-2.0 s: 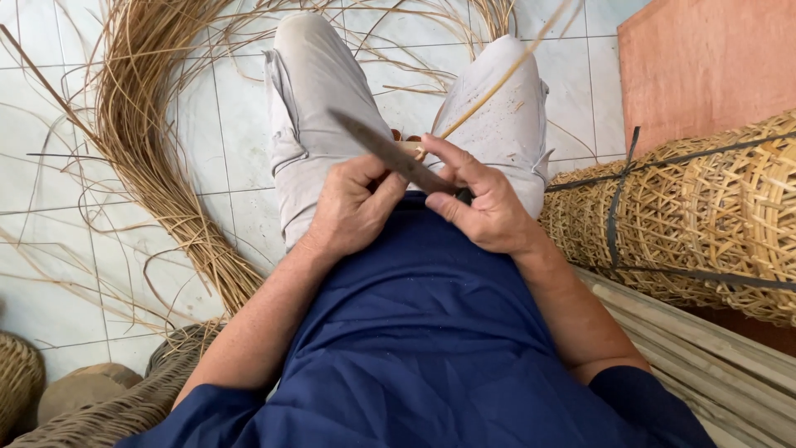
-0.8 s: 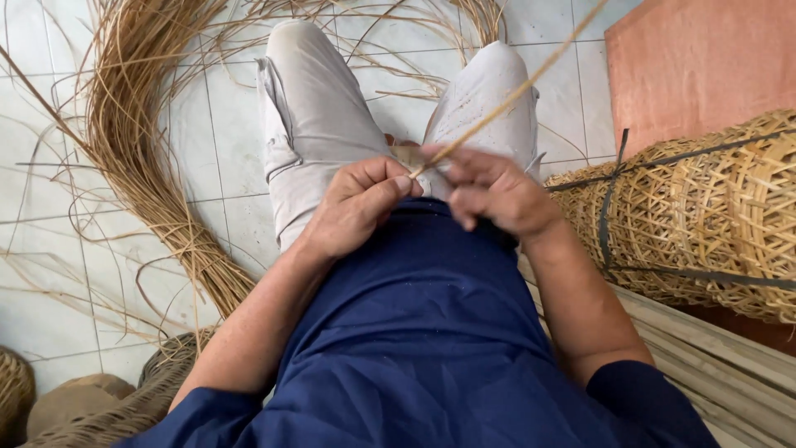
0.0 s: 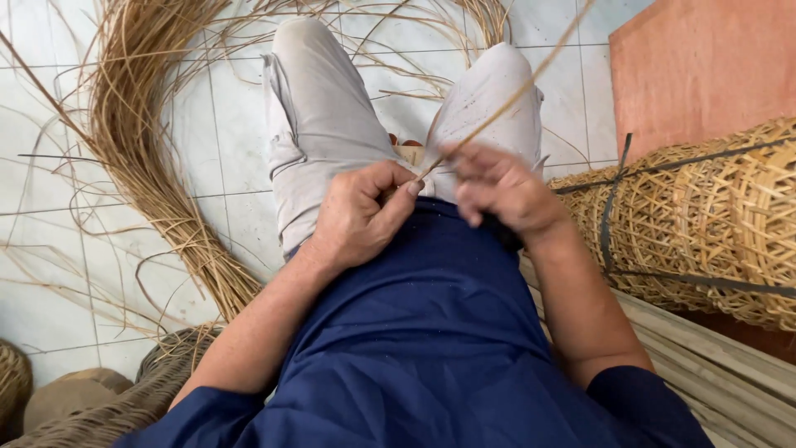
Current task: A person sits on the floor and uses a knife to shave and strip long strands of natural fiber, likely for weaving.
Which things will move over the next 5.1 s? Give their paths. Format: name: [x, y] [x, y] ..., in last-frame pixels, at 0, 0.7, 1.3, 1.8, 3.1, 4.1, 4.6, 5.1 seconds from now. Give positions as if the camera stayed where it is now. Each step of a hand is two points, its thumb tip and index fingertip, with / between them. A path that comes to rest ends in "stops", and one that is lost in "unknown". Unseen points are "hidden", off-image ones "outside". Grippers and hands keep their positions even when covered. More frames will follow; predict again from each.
black-handled knife: [445, 172] [473, 164] [436, 181] [437, 179] [481, 167] [441, 171] [484, 159] [516, 138]
long thin rattan strip: [458, 147] [452, 137] [438, 158] [455, 144] [453, 140] [449, 132] [452, 143] [456, 132]
left hand: [413, 183]/[419, 191] [409, 178]/[420, 189] [418, 178]/[413, 181] [414, 177]/[417, 186] [410, 179]/[411, 191] [410, 175]/[410, 173] [409, 178]/[401, 186] [410, 180]/[401, 186]
right hand: [463, 190]/[444, 141] [466, 170]/[451, 128] [447, 203]/[425, 148] [454, 204]/[434, 161] [480, 180]/[458, 132] [454, 196]/[428, 143] [475, 163]/[455, 126] [503, 136]/[493, 87]

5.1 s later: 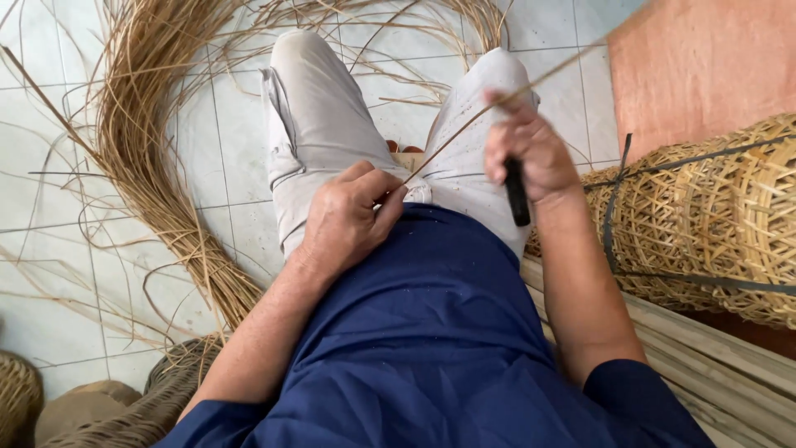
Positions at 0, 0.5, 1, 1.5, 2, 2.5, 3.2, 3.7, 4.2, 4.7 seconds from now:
black-handled knife: [510, 143] [524, 128] [524, 114] [524, 126] [426, 182] [437, 158] [405, 172] [409, 167] [446, 154] [481, 160]
left hand: [405, 188]/[397, 194] [400, 189]/[399, 194] [401, 192]/[394, 205] [398, 190]/[400, 193] [405, 187]/[410, 191] [405, 194]/[413, 197] [418, 180]/[422, 173] [412, 180]/[408, 189] [402, 176]/[417, 173] [403, 183]/[408, 181]
right hand: [497, 142]/[485, 94] [514, 114]/[503, 66] [527, 120]/[507, 75] [525, 106]/[507, 75] [436, 200]/[411, 155] [445, 184]/[429, 141] [423, 203]/[418, 138] [419, 196]/[412, 145] [451, 172]/[438, 135] [478, 157]/[455, 109]

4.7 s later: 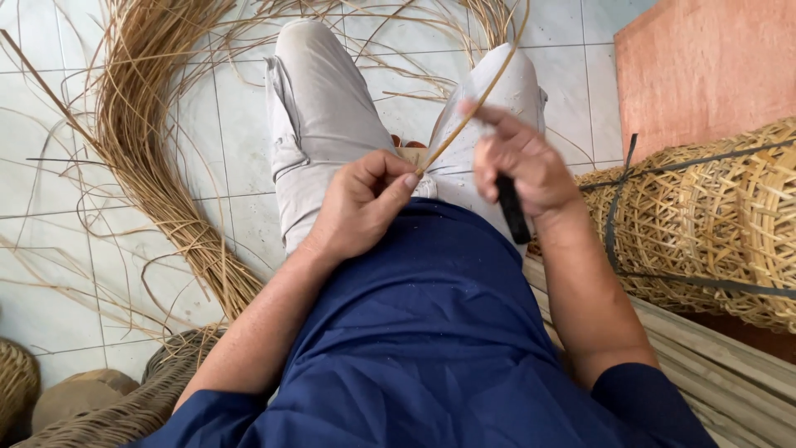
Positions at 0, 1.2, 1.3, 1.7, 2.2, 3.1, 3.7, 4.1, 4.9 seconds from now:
black-handled knife: [489, 156] [431, 178] [499, 146] [466, 161] [458, 168] [433, 181] [504, 150] [562, 109] [432, 184]
long thin rattan strip: [453, 134] [459, 158] [455, 137] [456, 134] [455, 141] [460, 145] [456, 139] [461, 145] [463, 155]
left hand: [409, 176]/[415, 175] [426, 173]/[419, 177] [420, 177]/[412, 184] [412, 177]/[410, 178] [407, 180]/[407, 188] [415, 183]/[407, 184] [409, 181]/[399, 186] [407, 187]/[399, 198] [409, 188]/[411, 193]
right hand: [486, 152]/[465, 103] [443, 201]/[420, 155] [497, 140]/[471, 107] [470, 167]/[449, 126] [463, 188]/[449, 143] [445, 205]/[423, 158] [494, 149]/[480, 100] [566, 111]/[555, 60] [451, 214]/[427, 162]

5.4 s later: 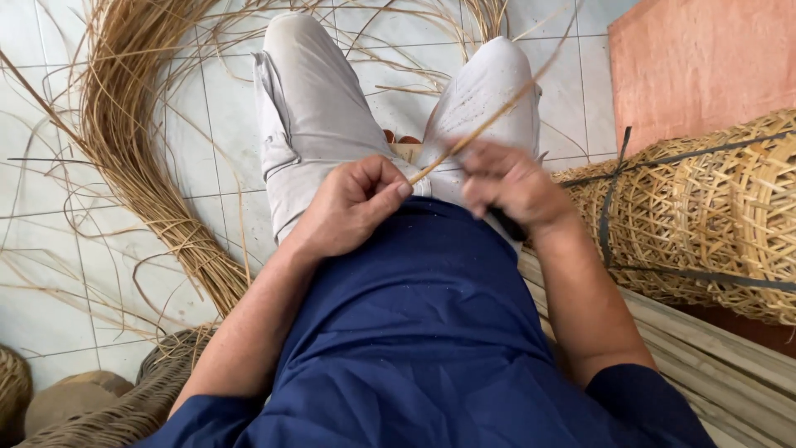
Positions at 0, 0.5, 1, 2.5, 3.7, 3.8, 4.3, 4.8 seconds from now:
black-handled knife: [458, 164] [492, 117] [420, 152] [434, 162] [461, 157] [429, 175] [437, 158] [403, 160]
long thin rattan strip: [451, 152] [450, 146] [452, 127] [449, 137] [445, 142] [449, 157] [449, 140] [440, 135]
left hand: [402, 186]/[403, 191] [395, 200]/[396, 203] [432, 165]/[424, 173] [415, 175]/[423, 170] [405, 178]/[395, 183] [403, 181]/[391, 187] [414, 194]/[416, 155] [419, 176]/[411, 188]
right hand: [484, 166]/[460, 137] [491, 145]/[489, 92] [437, 187]/[434, 126] [444, 194]/[431, 138] [462, 172]/[445, 118] [438, 199]/[417, 149] [444, 185]/[431, 139] [422, 196]/[412, 136]

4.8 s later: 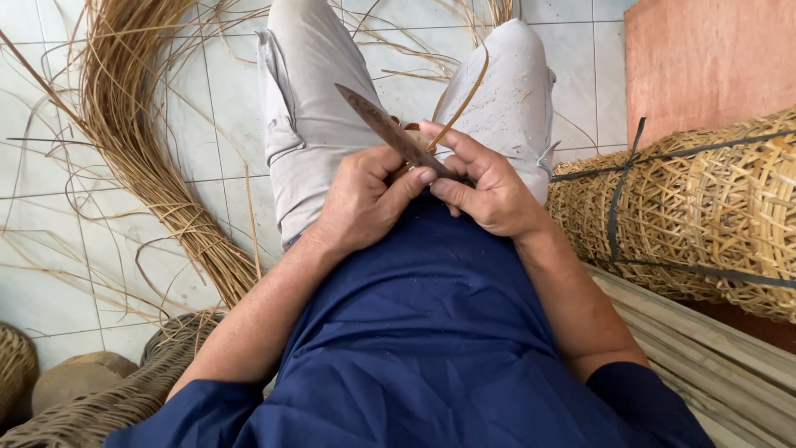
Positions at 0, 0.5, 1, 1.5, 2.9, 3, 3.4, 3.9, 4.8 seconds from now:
black-handled knife: [412, 149] [425, 147] [488, 116] [485, 140] [419, 155] [426, 155] [416, 160] [407, 155] [402, 151]
long thin rattan strip: [450, 123] [452, 120] [449, 123] [459, 123] [455, 104] [452, 108] [457, 117] [444, 115] [442, 112]
left hand: [428, 166]/[419, 178] [424, 166]/[427, 157] [412, 158]/[419, 152] [419, 157]/[425, 149] [411, 154]/[427, 151] [409, 156]/[426, 148] [428, 157]/[436, 178] [426, 175]/[440, 155] [421, 158]/[418, 172]
right hand: [430, 186]/[421, 123] [436, 179]/[426, 122] [488, 138]/[474, 84] [489, 147]/[467, 94] [443, 191]/[429, 121] [442, 183]/[429, 117] [439, 192]/[427, 118] [429, 188]/[428, 110] [427, 186]/[440, 124]

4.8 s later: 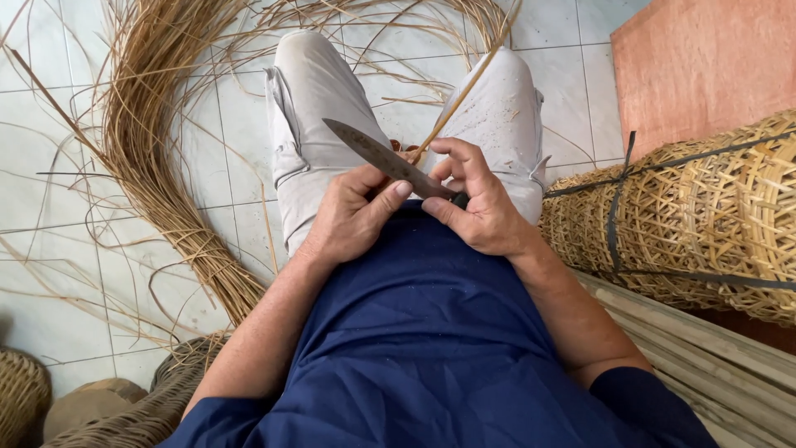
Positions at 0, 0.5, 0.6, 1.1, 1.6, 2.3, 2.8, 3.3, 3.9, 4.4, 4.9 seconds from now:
black-handled knife: [399, 169] [397, 169] [397, 170] [395, 169] [514, 168] [494, 150] [464, 165] [449, 172] [438, 163] [417, 171] [405, 164]
long thin rattan strip: [434, 132] [433, 132] [433, 132] [440, 139] [434, 131] [443, 136] [451, 138] [449, 139] [447, 143] [452, 146] [446, 135]
left hand: [416, 174]/[414, 188] [418, 176]/[413, 192] [418, 175]/[411, 192] [408, 186]/[403, 194] [409, 173]/[420, 159] [399, 176]/[409, 182] [407, 178]/[413, 188] [407, 179]/[409, 182] [415, 178]/[411, 179] [413, 182]/[413, 190] [421, 174]/[422, 186]
right hand: [424, 201]/[433, 144] [418, 198]/[408, 147] [418, 198]/[406, 148] [424, 198]/[406, 156] [516, 162]/[488, 111] [492, 147]/[474, 96] [462, 175]/[439, 128] [455, 188]/[431, 143] [452, 188]/[433, 136] [431, 196]/[409, 153] [423, 198]/[411, 141]

